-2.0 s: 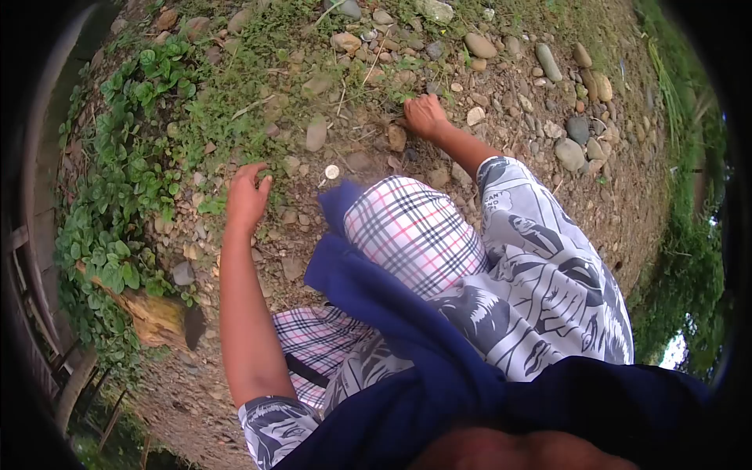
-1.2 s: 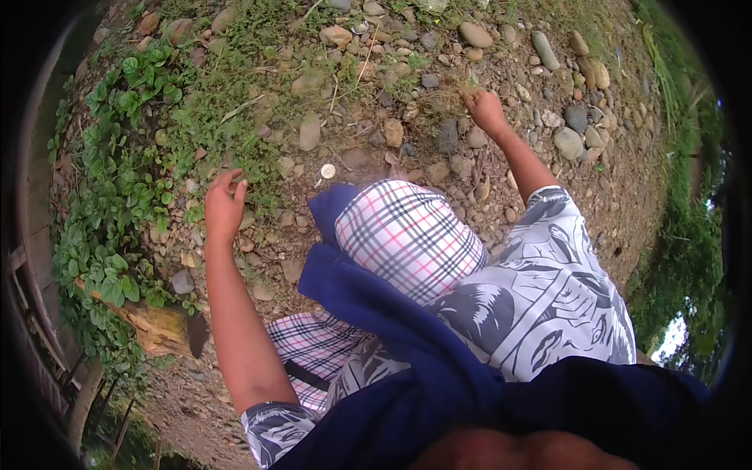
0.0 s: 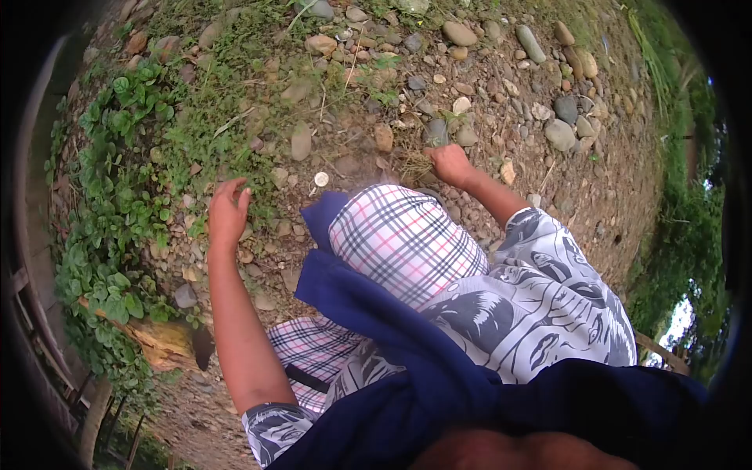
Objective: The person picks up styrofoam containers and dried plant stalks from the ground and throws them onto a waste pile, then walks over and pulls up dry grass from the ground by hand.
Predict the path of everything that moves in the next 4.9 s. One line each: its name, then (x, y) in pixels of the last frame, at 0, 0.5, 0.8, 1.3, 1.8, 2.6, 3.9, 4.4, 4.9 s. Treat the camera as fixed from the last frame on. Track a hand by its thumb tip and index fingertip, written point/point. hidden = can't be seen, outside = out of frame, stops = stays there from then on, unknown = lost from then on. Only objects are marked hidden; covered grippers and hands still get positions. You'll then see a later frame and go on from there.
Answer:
bunch of dry grass with roots: (415, 163) (397, 113) (390, 142) (363, 113) (365, 114) (516, 148) (362, 89) (367, 68) (390, 146)
right hand: (432, 161)/(427, 155) (409, 121)/(417, 115) (411, 147)/(412, 146) (379, 105)/(366, 94) (385, 102)/(389, 104) (528, 155)/(528, 149) (381, 90)/(385, 92) (384, 49)/(384, 46) (416, 139)/(416, 136)

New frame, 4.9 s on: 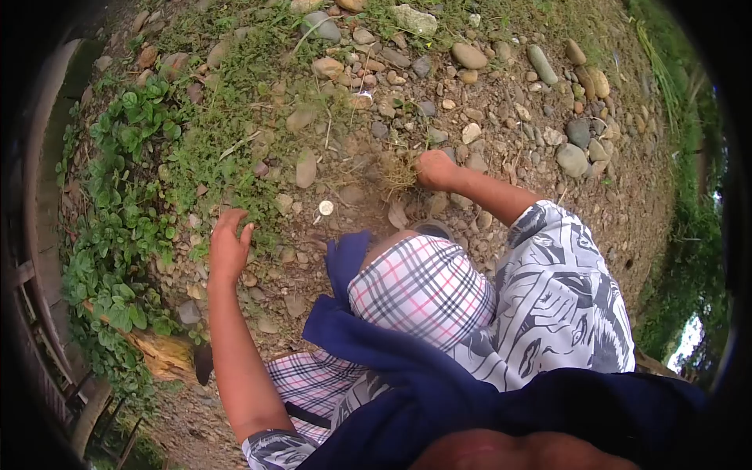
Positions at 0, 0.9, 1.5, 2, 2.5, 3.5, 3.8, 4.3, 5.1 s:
bunch of dry grass with roots: (397, 175) (396, 104) (412, 179) (417, 172) (359, 220) (333, 179) (343, 200) (417, 130) (388, 147)
bunch of green weeds: hidden hidden hidden (230, 233) (269, 229) (245, 236) (242, 239) (276, 242) (237, 243)
left hand: (249, 226)/(244, 214) (243, 236)/(237, 222) (247, 238)/(242, 225) (261, 251)/(257, 250) (304, 242)/(302, 237) (273, 245)/(272, 249) (270, 249)/(272, 251) (325, 236)/(325, 236) (270, 234)/(266, 239)
right hand: (423, 168)/(423, 165) (422, 103)/(427, 102) (425, 187)/(438, 173) (436, 183)/(443, 181) (357, 204)/(353, 202) (351, 167)/(356, 167) (371, 190)/(374, 185) (425, 120)/(423, 111) (400, 136)/(399, 127)

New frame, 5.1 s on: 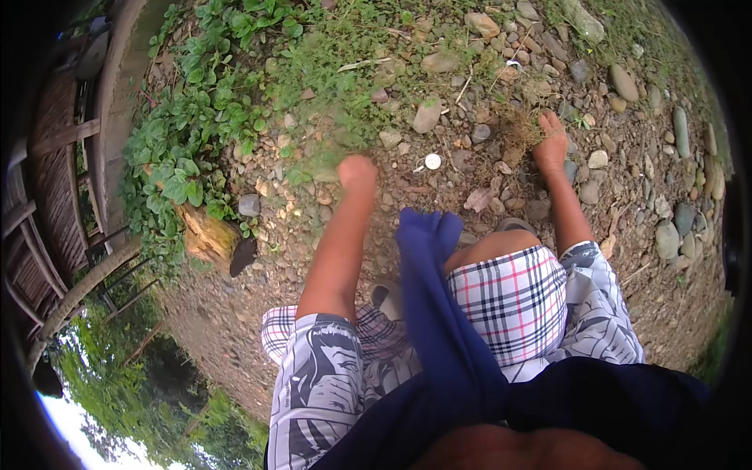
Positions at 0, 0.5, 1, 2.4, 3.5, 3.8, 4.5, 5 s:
bunch of dry grass with roots: (519, 133) (520, 132) (518, 132) (366, 154) (379, 187) (360, 169) (364, 195) (358, 140)
bunch of green weeds: (327, 159) (334, 193) (308, 160) (318, 199) (264, 230) (264, 226) (263, 224) (260, 230)
left hand: (365, 163)/(359, 166) (393, 186)/(389, 188) (341, 151)/(337, 156) (356, 195)/(356, 194) (247, 257)/(240, 244) (243, 251)/(236, 239) (246, 245)/(240, 235) (243, 253)/(235, 242)
right hand: (535, 128)/(538, 118) (534, 128)/(538, 119) (537, 130)/(539, 119) (378, 124)/(379, 115) (408, 179)/(408, 177) (367, 145)/(359, 140) (385, 175)/(386, 173) (362, 108)/(362, 103)

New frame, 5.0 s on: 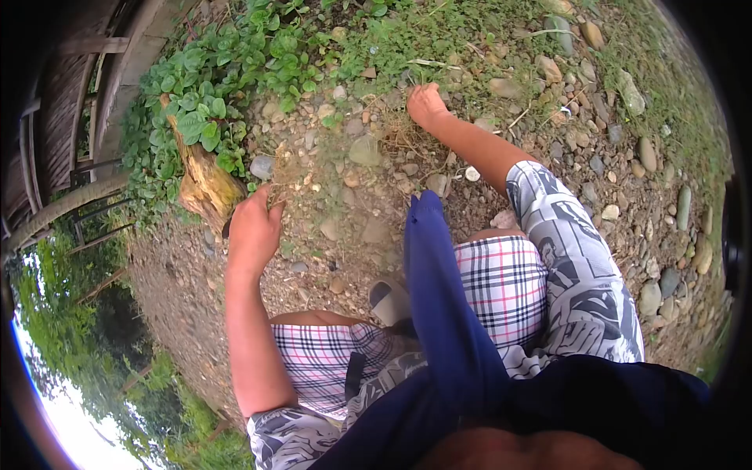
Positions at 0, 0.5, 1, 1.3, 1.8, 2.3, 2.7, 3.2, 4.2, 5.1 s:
bunch of dry grass with roots: (405, 133) (404, 169) (411, 126) (397, 178) (416, 117) (407, 152) (440, 119) (449, 117) (467, 127) (475, 128)
bunch of green weeds: (304, 183) (304, 182) (301, 183) (306, 181) (311, 179) (317, 173) (317, 170) (316, 172) (318, 147) (315, 153)
left hand: (278, 202)/(270, 188) (281, 200)/(270, 185) (278, 204)/(269, 189) (283, 198)/(273, 186) (289, 193)/(280, 184) (294, 188)/(283, 175) (298, 184)/(286, 173) (297, 176)/(285, 164) (307, 159)/(295, 147) (300, 164)/(290, 154)
right hand: (419, 104)/(420, 100) (428, 157)/(430, 155) (434, 111)/(436, 106) (420, 153)/(420, 147) (435, 94)/(438, 93) (439, 140)/(441, 141) (469, 103)/(470, 98) (483, 114)/(486, 113) (500, 113)/(497, 105) (511, 136)/(509, 134)

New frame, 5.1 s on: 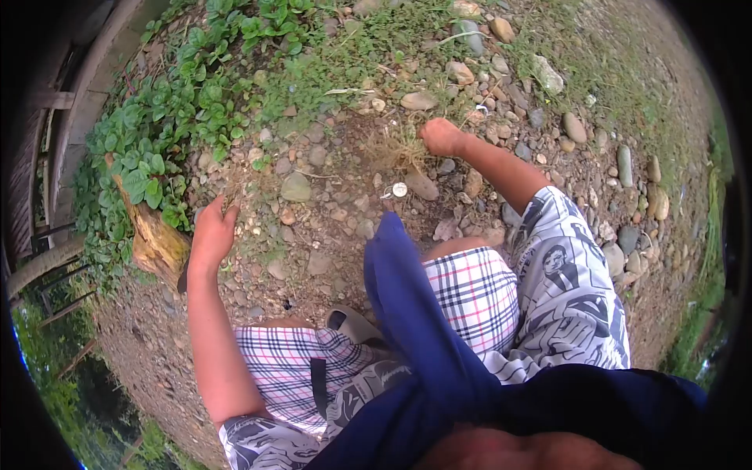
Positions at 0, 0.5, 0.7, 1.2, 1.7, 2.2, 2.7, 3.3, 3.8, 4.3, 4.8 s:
bunch of dry grass with roots: (396, 146) (416, 131) (416, 130) (410, 175) (427, 138) (432, 145) (442, 162) (448, 167) (498, 147) (452, 134) (435, 153)
bunch of green weeds: (247, 194) (253, 181) (254, 182) (317, 160) (385, 185) (397, 180) (404, 179) (419, 167) (455, 130) (434, 146) (319, 199)
left hand: (234, 206)/(224, 199) (242, 194)/(231, 186) (242, 194)/(231, 185) (298, 176)/(291, 165) (366, 197)/(365, 191) (372, 179)/(371, 180) (382, 179)/(380, 180) (400, 166)/(400, 165) (436, 122)/(438, 113) (422, 143)/(421, 142) (295, 210)/(295, 210)
right hand: (431, 145)/(429, 144) (444, 110)/(443, 103) (445, 107)/(447, 107) (443, 170)/(440, 169) (459, 121)/(454, 110) (465, 149)/(462, 148) (463, 138)/(461, 130) (480, 165)/(470, 158) (534, 156)/(528, 148) (466, 106)/(453, 97) (461, 134)/(458, 134)

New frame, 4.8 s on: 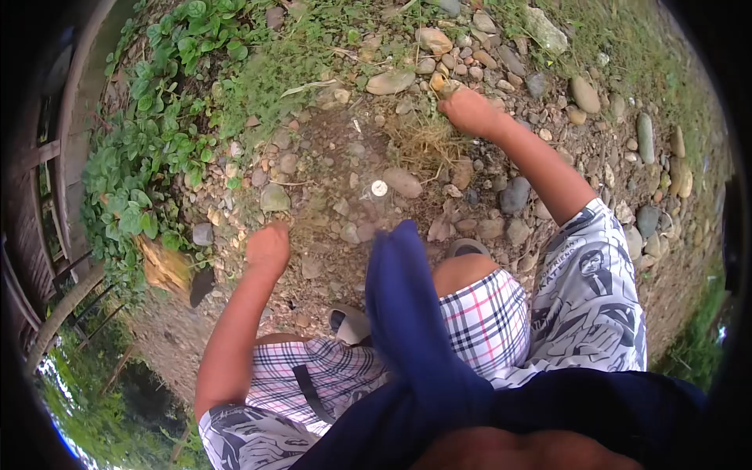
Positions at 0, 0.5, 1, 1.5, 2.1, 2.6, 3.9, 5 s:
bunch of dry grass with roots: (425, 142) (378, 88) (374, 81) (372, 100) (361, 125) (355, 100) (471, 56) (467, 40)
bunch of green weeds: (301, 217) (235, 221) (237, 202) (235, 203) (236, 193) (233, 201) (341, 121) (355, 117)
left hand: (278, 236)/(279, 233) (216, 250)/(216, 243) (214, 238)/(214, 228) (212, 235)/(214, 226) (215, 226)/(214, 214) (213, 237)/(208, 223) (304, 131)/(306, 117) (311, 137)/(314, 121)
right hand: (454, 117)/(451, 115) (405, 53)/(401, 51) (410, 61)/(411, 62) (409, 89)/(410, 89) (378, 93)/(366, 81) (378, 73)/(380, 69) (503, 39)/(507, 41) (504, 11)/(505, 7)

